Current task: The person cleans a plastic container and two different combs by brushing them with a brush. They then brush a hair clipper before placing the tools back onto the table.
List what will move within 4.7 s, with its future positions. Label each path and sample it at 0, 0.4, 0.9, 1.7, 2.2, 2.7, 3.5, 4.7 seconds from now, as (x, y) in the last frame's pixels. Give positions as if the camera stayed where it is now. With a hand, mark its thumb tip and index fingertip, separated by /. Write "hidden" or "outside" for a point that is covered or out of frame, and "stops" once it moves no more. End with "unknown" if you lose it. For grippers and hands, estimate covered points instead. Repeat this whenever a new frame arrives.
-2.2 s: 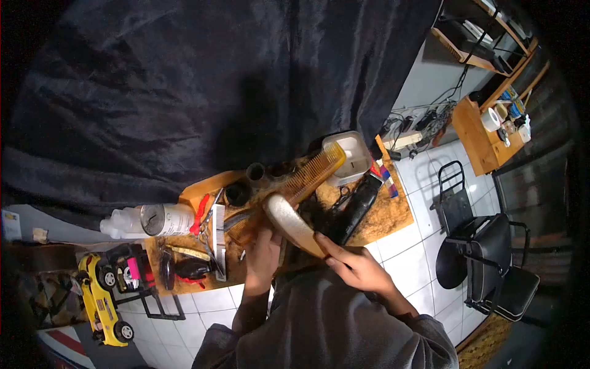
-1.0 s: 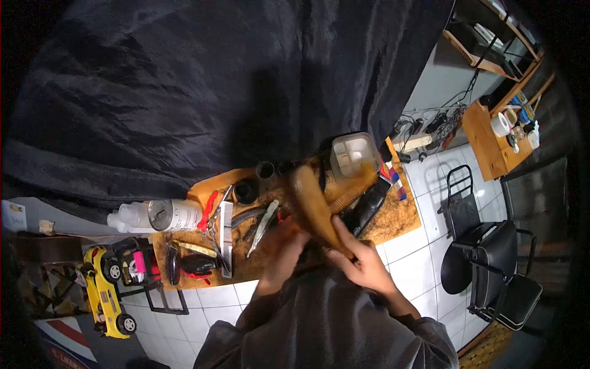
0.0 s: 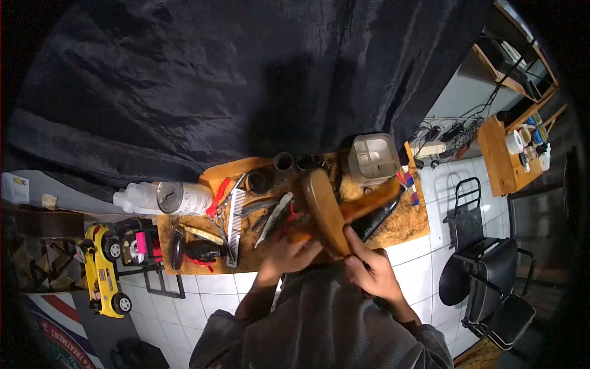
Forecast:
wooden brush: (331, 224) (312, 230) (303, 225) (316, 197) (336, 189) (335, 193) (336, 199) (382, 186)
large amber comb: (348, 211) (335, 200) (330, 192) (348, 212) (344, 212) (334, 214) (312, 216) (300, 211)
left hand: (325, 237)/(329, 224) (318, 228)/(326, 216) (315, 220)/(319, 205) (324, 240)/(328, 226) (317, 232)/(323, 222) (307, 226)/(316, 209) (318, 221)/(323, 207) (320, 222)/(328, 207)
right hand: (348, 259)/(345, 230) (338, 267)/(332, 235) (327, 267)/(321, 234) (328, 252)/(326, 216) (345, 242)/(344, 208) (346, 243)/(347, 206) (347, 238)/(349, 206) (379, 224)/(387, 194)

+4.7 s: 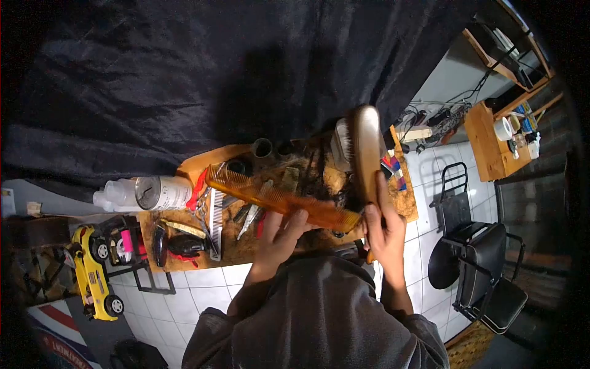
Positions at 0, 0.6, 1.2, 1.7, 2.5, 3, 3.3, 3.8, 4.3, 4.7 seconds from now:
wooden brush: (368, 171) (331, 199) (342, 185) (327, 196) (392, 173) (350, 199) (346, 183) (259, 204) (253, 219) (260, 221)
large amber comb: (281, 200) (279, 198) (278, 217) (278, 210) (318, 225) (304, 237) (290, 259) (206, 251) (209, 246) (186, 233)
left hand: (302, 211)/(310, 195) (286, 201)/(280, 179) (308, 223)/(292, 189) (297, 224)/(281, 189) (297, 223)/(326, 226) (296, 220)/(317, 229) (271, 246)/(301, 252) (216, 256)/(227, 235) (216, 250)/(225, 240) (190, 236)/(198, 219)
right hand: (366, 211)/(373, 180) (341, 239)/(347, 201) (349, 223)/(354, 191) (340, 236)/(340, 209) (389, 206)/(397, 177) (359, 232)/(360, 210) (336, 241)/(342, 205) (265, 237)/(276, 201) (262, 251)/(265, 216) (271, 253)/(276, 220)

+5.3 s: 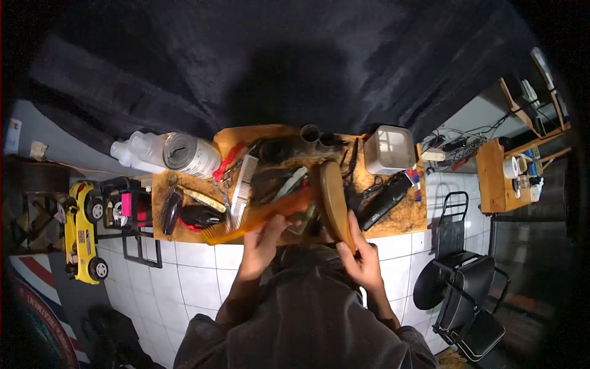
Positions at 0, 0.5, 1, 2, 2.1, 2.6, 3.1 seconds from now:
wooden brush: (336, 213) (351, 217) (339, 220) (347, 191) (337, 193) (330, 195) (346, 185)
large amber comb: (267, 214) (295, 213) (291, 213) (301, 188) (308, 184) (308, 173) (329, 177)
left hand: (279, 213)/(293, 198) (307, 218)/(317, 203) (298, 219)/(304, 200) (310, 197)/(310, 178) (313, 200)/(312, 178) (299, 195)/(300, 179) (305, 196)/(310, 187)
right hand: (341, 247)/(349, 214) (359, 250)/(366, 217) (354, 251)/(358, 219) (353, 228)/(359, 193) (346, 225)/(353, 189) (341, 231)/(345, 192) (353, 228)/(359, 190)

